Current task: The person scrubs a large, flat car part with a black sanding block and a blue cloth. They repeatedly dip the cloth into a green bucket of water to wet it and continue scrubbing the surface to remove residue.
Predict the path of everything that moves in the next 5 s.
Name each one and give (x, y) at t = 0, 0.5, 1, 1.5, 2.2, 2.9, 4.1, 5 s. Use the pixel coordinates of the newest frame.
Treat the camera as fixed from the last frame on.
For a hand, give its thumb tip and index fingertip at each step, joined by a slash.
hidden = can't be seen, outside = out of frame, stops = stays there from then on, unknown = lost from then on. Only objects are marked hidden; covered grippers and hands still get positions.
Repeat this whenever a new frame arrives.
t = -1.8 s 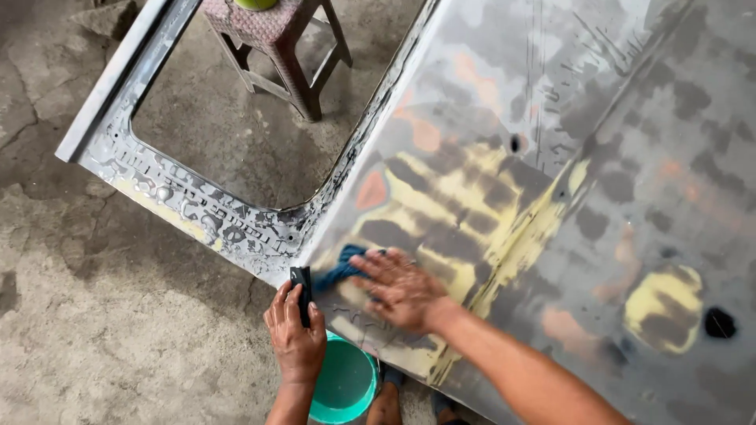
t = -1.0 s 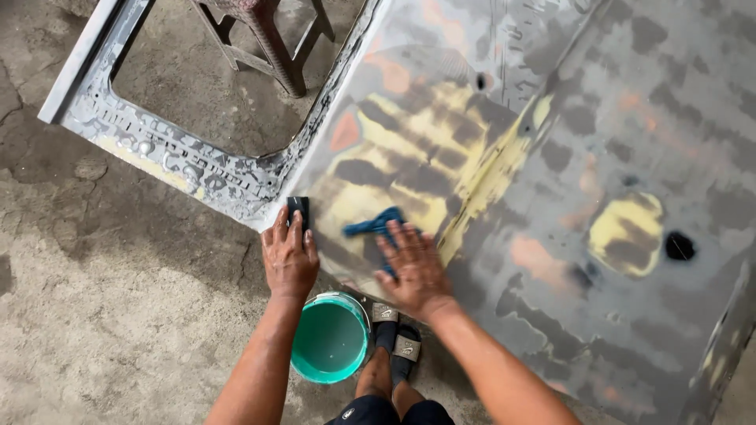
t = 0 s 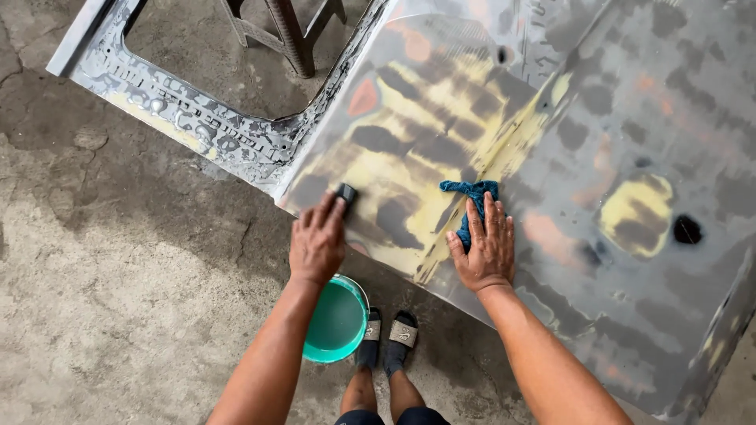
blue cloth: (475, 205) (471, 210) (466, 211) (499, 121) (517, 81) (519, 79) (530, 87) (372, 83)
black sanding block: (343, 199) (314, 183) (359, 175) (407, 154) (381, 48) (451, 37) (508, 79) (356, 174)
left hand: (347, 230)/(356, 204) (315, 205)/(309, 180) (354, 201)/(356, 175) (397, 184)/(407, 156) (385, 69)/(378, 44) (439, 61)/(448, 33) (494, 94)/(503, 73) (355, 196)/(352, 172)
right hand: (451, 234)/(472, 198) (447, 240)/(466, 203) (443, 240)/(463, 205) (474, 144)/(499, 113) (493, 100)/(514, 75) (495, 97)/(514, 74) (504, 100)/(526, 82) (377, 112)/(375, 77)

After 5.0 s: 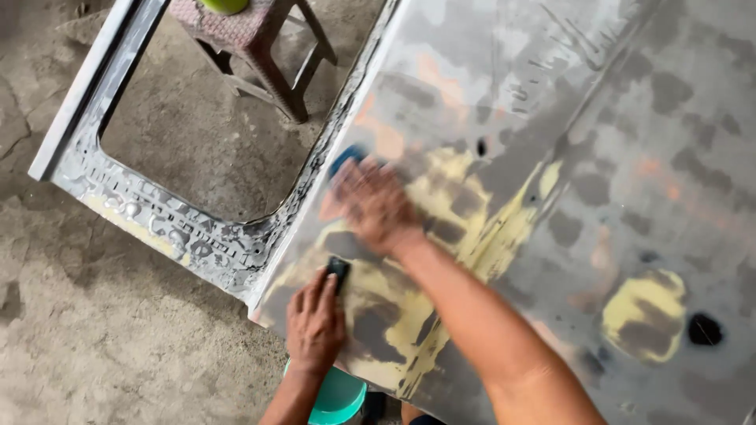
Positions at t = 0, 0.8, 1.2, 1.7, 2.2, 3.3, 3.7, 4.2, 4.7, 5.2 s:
blue cloth: (351, 168) (284, 279) (439, 317) (540, 314) (540, 315) (541, 319) (537, 317) (539, 316) (534, 310) (533, 321)
black sanding block: (335, 275) (249, 339) (308, 290) (292, 304) (303, 319) (380, 374) (407, 372) (341, 300) (285, 275) (327, 252)
left hand: (335, 300)/(330, 274) (259, 351)/(243, 333) (310, 315)/(304, 290) (298, 327)/(292, 305) (297, 340)/(294, 317) (340, 380)/(353, 368) (359, 367)/(377, 346) (326, 322)/(327, 303) (313, 307)/(310, 283) (337, 285)/(340, 258)
right hand: (358, 199)/(354, 162) (279, 329)/(270, 293) (430, 362)/(433, 323) (494, 329)/(535, 305) (493, 330)/(531, 304) (491, 332)/(530, 307) (492, 331)/(531, 306) (494, 333)/(531, 307) (493, 330)/(530, 303) (488, 339)/(525, 313)

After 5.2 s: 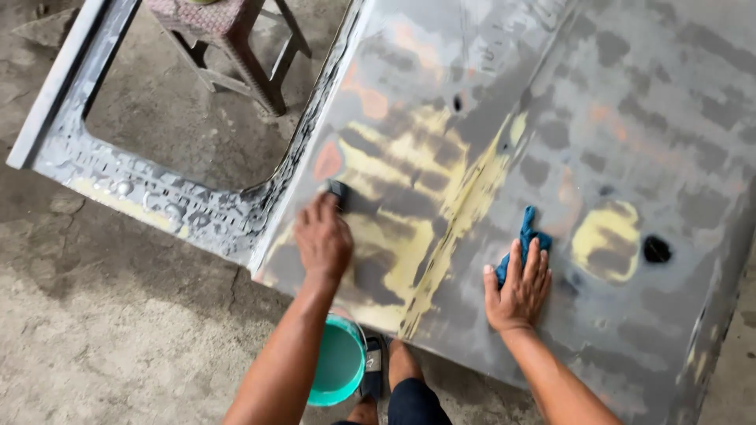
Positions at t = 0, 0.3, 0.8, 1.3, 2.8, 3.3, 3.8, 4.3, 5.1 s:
blue cloth: (524, 244) (457, 171) (422, 47) (354, 135) (591, 255) (591, 261) (592, 259) (593, 259) (606, 254)
black sanding block: (335, 197) (354, 195) (343, 171) (322, 200) (476, 221) (496, 215) (504, 287) (523, 366) (500, 354)
left hand: (346, 228)/(348, 203) (355, 221)/(353, 197) (348, 190)/(339, 170) (329, 214)/(318, 198) (465, 256)/(478, 232) (491, 252)/(501, 224) (482, 321)/(497, 299) (484, 370)/(502, 350) (473, 374)/(486, 351)
right hand: (487, 268)/(517, 239) (438, 205)/(451, 172) (407, 67)/(414, 36) (365, 165)/(351, 142) (564, 269)/(600, 250) (565, 273)/(601, 254) (565, 273)/(601, 253) (562, 271)/(600, 254) (569, 266)/(610, 247)

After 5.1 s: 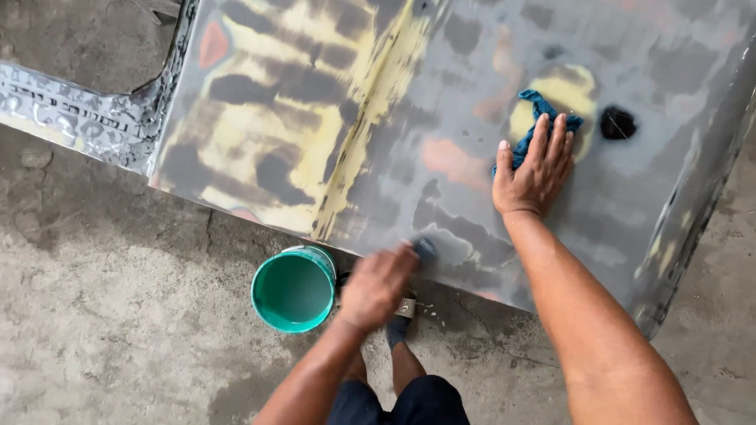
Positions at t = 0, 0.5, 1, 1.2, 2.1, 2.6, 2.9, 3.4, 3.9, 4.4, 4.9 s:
blue cloth: (539, 124) (530, 117) (348, 232) (422, 255) (542, 221) (526, 214) (518, 200) (518, 85) (513, 76) stops
black sanding block: (421, 250) (350, 234) (295, 283) (312, 257) (359, 222) (457, 250) (422, 191) (451, 170) (384, 57) (473, 89) (472, 67)
left hand: (394, 274)/(404, 248) (368, 265)/(365, 242) (308, 294)/(292, 275) (324, 282)/(312, 259) (379, 256)/(377, 227) (416, 251)/(424, 225) (410, 228)/(418, 200) (412, 171)/(434, 148) (399, 110)/(407, 78) (433, 96)/(445, 64) (436, 82)/(453, 57)
right hand: (500, 146)/(544, 114) (496, 137)/(534, 105) (359, 272)/(346, 240) (431, 284)/(424, 255) (510, 231)/(548, 207) (496, 228)/(532, 202) (485, 217)/(521, 187) (484, 111)/(519, 78) (490, 99)/(519, 65) stops

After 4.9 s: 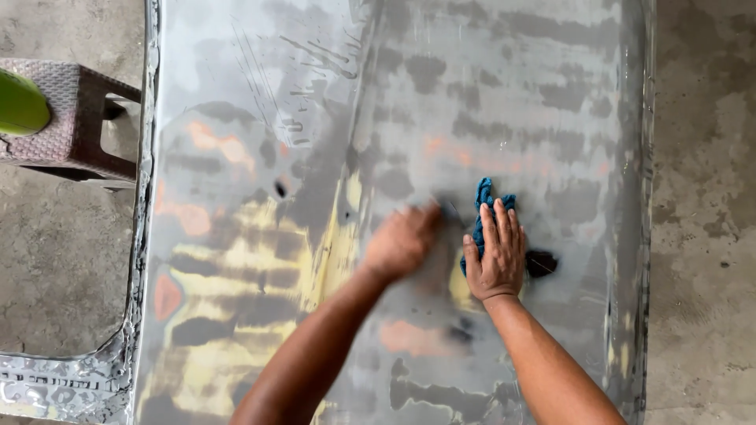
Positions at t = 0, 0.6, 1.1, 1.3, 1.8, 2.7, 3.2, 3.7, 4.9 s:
blue cloth: (487, 214) (488, 216) (482, 219) (484, 219) (485, 221) (487, 226) (438, 136) (463, 354) (586, 308)
black sanding block: (444, 210) (411, 168) (469, 209) (379, 133) (405, 185) (446, 279) (396, 342) (349, 387) (527, 384)
left hand: (414, 227)/(425, 203) (403, 205)/(406, 175) (441, 222)/(454, 198) (394, 173)/(394, 140) (396, 225)/(403, 193) (424, 309)/(434, 281) (395, 376)/(387, 344) (357, 410)/(344, 384) (488, 396)/(495, 369)
right hand: (467, 238)/(485, 204) (465, 239)/(485, 206) (465, 238)/(484, 208) (465, 240)/(485, 207) (465, 240)/(485, 208) (465, 247)/(486, 214) (403, 179)/(407, 138) (463, 397)/(443, 362) (547, 320)/(579, 293)

